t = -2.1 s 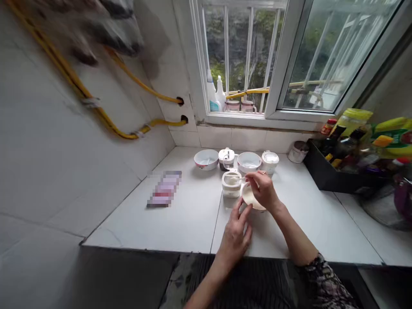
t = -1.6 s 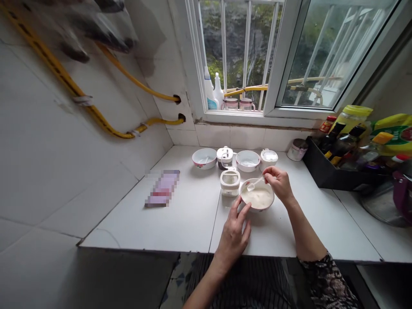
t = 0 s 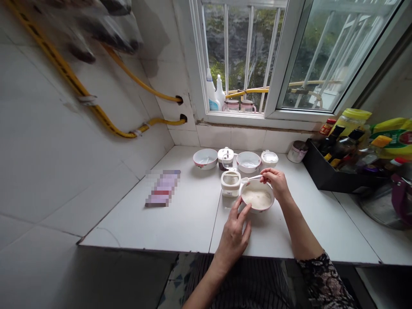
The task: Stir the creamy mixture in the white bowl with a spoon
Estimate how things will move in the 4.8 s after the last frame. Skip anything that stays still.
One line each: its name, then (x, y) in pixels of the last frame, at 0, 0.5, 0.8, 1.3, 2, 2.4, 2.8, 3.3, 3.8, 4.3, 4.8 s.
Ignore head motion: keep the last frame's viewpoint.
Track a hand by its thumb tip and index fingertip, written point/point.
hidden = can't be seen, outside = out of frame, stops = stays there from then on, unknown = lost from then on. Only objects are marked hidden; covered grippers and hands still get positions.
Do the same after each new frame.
small white plastic spoon: (253, 178) (239, 181) (256, 180) (253, 186) (253, 181) (240, 181) (256, 182) (253, 186) (256, 183) (250, 174) (247, 175)
right hand: (263, 174)/(261, 174) (246, 181)/(241, 183) (266, 173)/(263, 175) (259, 182)/(256, 183) (263, 175)/(260, 176) (248, 180)/(243, 182) (265, 175)/(261, 177) (261, 181)/(257, 183) (266, 177)/(263, 177) (260, 171)/(257, 172) (258, 174)/(255, 175)

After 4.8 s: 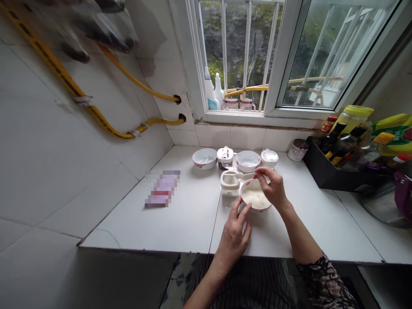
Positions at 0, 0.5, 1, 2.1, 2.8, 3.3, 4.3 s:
small white plastic spoon: (247, 174) (252, 187) (255, 183) (240, 180) (253, 186) (255, 182) (239, 180)
right hand: (258, 173)/(254, 174) (259, 183)/(256, 185) (265, 177)/(263, 177) (249, 179)/(243, 182) (260, 182)/(256, 183) (265, 176)/(262, 176) (247, 180)/(242, 184)

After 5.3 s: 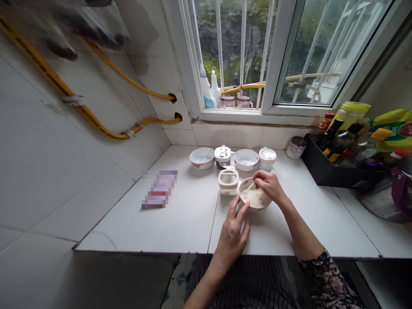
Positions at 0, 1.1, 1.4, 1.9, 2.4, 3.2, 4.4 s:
small white plastic spoon: (250, 185) (250, 174) (238, 179) (256, 182) (253, 185) (251, 176) (253, 185)
right hand: (257, 181)/(253, 183) (259, 170)/(257, 170) (244, 178)/(240, 181) (264, 175)/(261, 177) (260, 178)/(257, 180) (261, 171)/(259, 172) (258, 180)/(255, 182)

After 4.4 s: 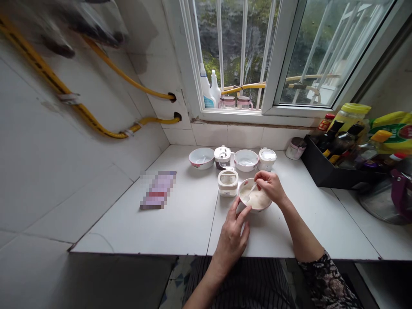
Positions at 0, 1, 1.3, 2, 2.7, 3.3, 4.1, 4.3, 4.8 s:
small white plastic spoon: (253, 186) (255, 184) (256, 183) (250, 174) (255, 181) (252, 185) (252, 177) (244, 172) (249, 174)
left hand: (243, 221)/(252, 205) (243, 220)/(252, 205) (239, 212)/(249, 205) (231, 219)/(250, 207) stops
right hand: (258, 181)/(255, 183) (264, 176)/(261, 177) (265, 175)/(262, 176) (260, 170)/(258, 170) (265, 173)/(262, 174) (262, 178)/(259, 178) (262, 173)/(260, 173) (256, 170)/(255, 170) (260, 172)/(257, 172)

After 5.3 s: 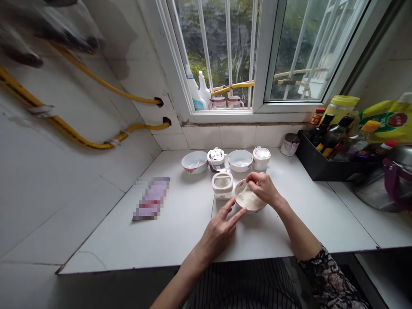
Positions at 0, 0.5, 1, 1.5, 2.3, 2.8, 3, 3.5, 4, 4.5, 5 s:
small white plastic spoon: (245, 187) (249, 185) (246, 177) (235, 178) (248, 185) (249, 186) (247, 187) (248, 184) (241, 173) (247, 177) (247, 184)
right hand: (251, 183)/(248, 186) (258, 176)/(255, 178) (255, 172)/(253, 173) (244, 178)/(240, 180) (255, 179)/(251, 180) (256, 179)/(253, 180) (252, 182)/(250, 184) (257, 177)/(254, 177) (251, 169)/(250, 170) (257, 172)/(253, 173) (255, 179)/(251, 180)

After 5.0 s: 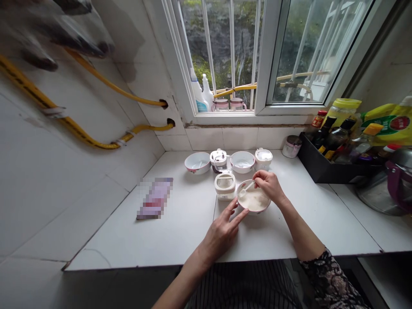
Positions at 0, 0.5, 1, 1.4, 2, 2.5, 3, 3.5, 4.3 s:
small white plastic spoon: (249, 185) (249, 182) (238, 176) (254, 179) (249, 187) (250, 183) (249, 180) (236, 179) (250, 187)
right hand: (257, 180)/(253, 181) (260, 177)/(257, 177) (247, 175)/(244, 177) (262, 173)/(258, 175) (258, 180)/(254, 181) (261, 177)/(257, 177) (259, 175)/(257, 175) (245, 178)/(242, 180) (256, 181)/(253, 184)

